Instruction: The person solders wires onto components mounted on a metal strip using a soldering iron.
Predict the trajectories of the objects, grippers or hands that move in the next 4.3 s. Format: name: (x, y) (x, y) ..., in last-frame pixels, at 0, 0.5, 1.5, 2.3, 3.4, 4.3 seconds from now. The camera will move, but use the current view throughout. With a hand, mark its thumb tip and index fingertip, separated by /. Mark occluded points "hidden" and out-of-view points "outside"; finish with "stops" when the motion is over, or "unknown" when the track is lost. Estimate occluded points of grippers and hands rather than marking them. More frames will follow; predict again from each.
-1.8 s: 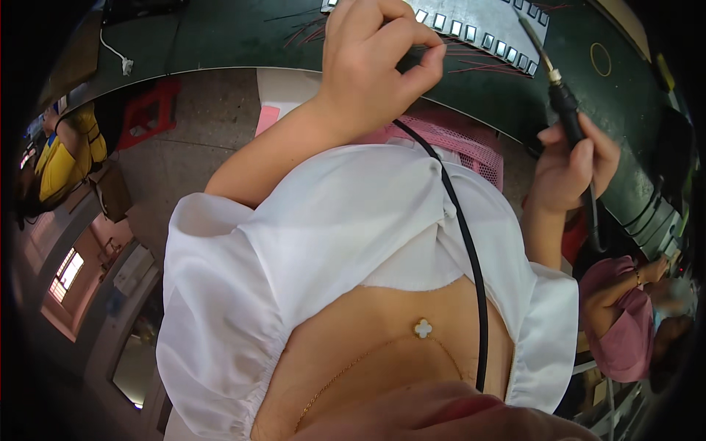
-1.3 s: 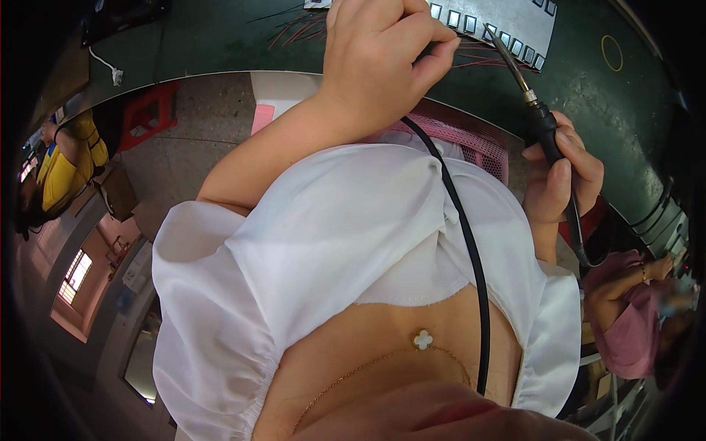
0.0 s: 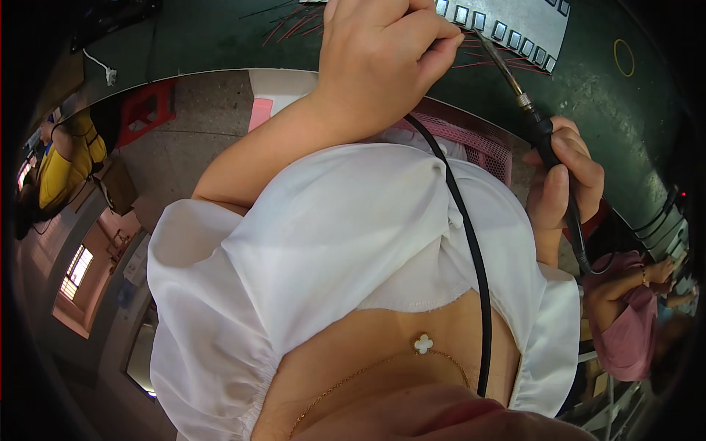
black-handled soldering iron: (536, 125) (542, 123) (606, 108) (614, 126) (601, 123) (614, 124)
right hand: (557, 167)/(559, 141) (565, 168)/(568, 139) (612, 152)/(617, 130) (620, 170)/(620, 146) (602, 163)/(613, 142) (618, 170)/(631, 147)

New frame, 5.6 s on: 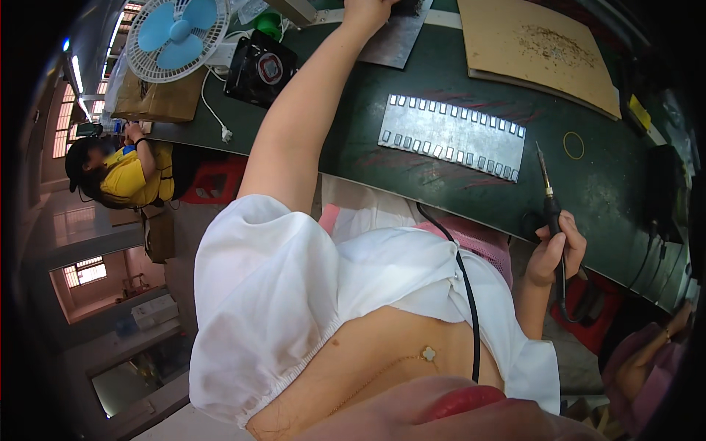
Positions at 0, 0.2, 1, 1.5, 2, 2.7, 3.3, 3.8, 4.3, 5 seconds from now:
black-handled soldering iron: (552, 208) (556, 203) (530, 214) (534, 221) (528, 223) (524, 223) (526, 222) (531, 219) (533, 222) (535, 224)
bunch of thin black wires: hidden hidden (443, 166) (467, 167) (468, 166) (467, 167) (465, 168) hidden hidden hidden
left hand: outside outside (456, 164)/(454, 159) (472, 168)/(470, 163) (473, 167)/(469, 163) (472, 166)/(468, 164) (472, 166)/(467, 163) (464, 162)/(458, 159) (480, 169)/(477, 165) (483, 167)/(480, 164)
right hand: (558, 235)/(563, 217) (565, 230)/(570, 212) (545, 245)/(547, 222) (546, 247)/(548, 227) (540, 249)/(543, 231) (534, 248)/(536, 232) (540, 248)/(541, 230) (546, 246)/(546, 225) (548, 249)/(548, 229) (550, 251)/(551, 231)

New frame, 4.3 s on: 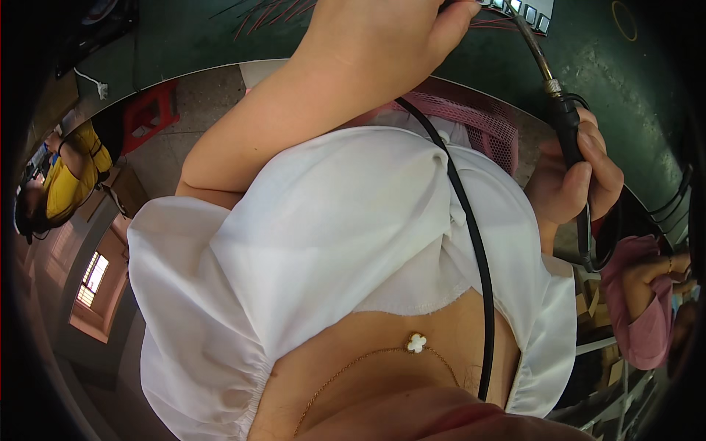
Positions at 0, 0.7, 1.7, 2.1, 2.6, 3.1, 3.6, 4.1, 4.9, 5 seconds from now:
black-handled soldering iron: (563, 112) (564, 116) (565, 114) (563, 118) (562, 120) (563, 121) (561, 117) (527, 93) (562, 117) (562, 117)
bunch of thin black wires: hidden hidden (416, 4) (434, 8) (436, 9) (442, 9) (408, 7) (375, 7) (441, 13) (442, 11)
left hand: (462, 4)/outside (469, 3)/outside (439, 7)/(433, 3) (446, 9)/(431, 8) (449, 10)/(430, 12) (457, 12)/(434, 15) unknown
right hand: (582, 166)/(587, 133) (585, 169)/(590, 137) (586, 171)/(590, 135) (585, 172)/(590, 135) (585, 172)/(588, 141) (584, 172)/(587, 144) (583, 165)/(586, 138) (558, 145)/(559, 112) (586, 168)/(587, 136) (585, 167)/(587, 136)

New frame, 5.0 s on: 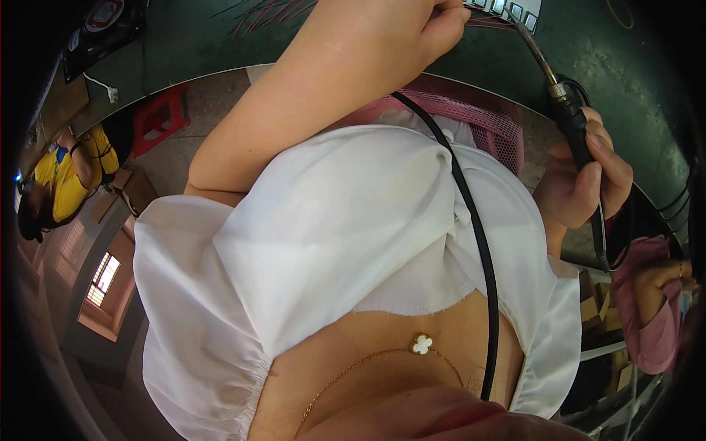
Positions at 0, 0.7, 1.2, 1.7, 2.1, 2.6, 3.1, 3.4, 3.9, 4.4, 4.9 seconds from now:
black-handled soldering iron: (568, 116) (564, 110) (558, 109) (563, 111) (580, 117) (567, 113) (522, 90) (523, 99) (547, 119) (565, 135) (552, 128)
bunch of thin black wires: (439, 10) (425, 2) (429, 4) (421, 3) (433, 4) (448, 6) (396, 4) (407, 13) (428, 27) (371, 32) (438, 31)
left hand: (453, 13)/(436, 16) (441, 8)/(425, 8) (442, 6)/(423, 9) (434, 6)/(416, 8) outside (455, 10)/(440, 9) (405, 6)/(391, 8) (414, 14)/(398, 17) (434, 28)/(418, 30) (392, 36)/(377, 36) (452, 34)/(436, 33)
right hand: (593, 169)/(594, 136) (591, 167)/(591, 131) (583, 158)/(584, 129) (592, 171)/(593, 131) (600, 177)/(601, 138) (589, 165)/(590, 133) (550, 138)/(549, 106) (550, 146)/(550, 116) (567, 166)/(567, 137) (582, 184)/(582, 150) (571, 176)/(574, 148)

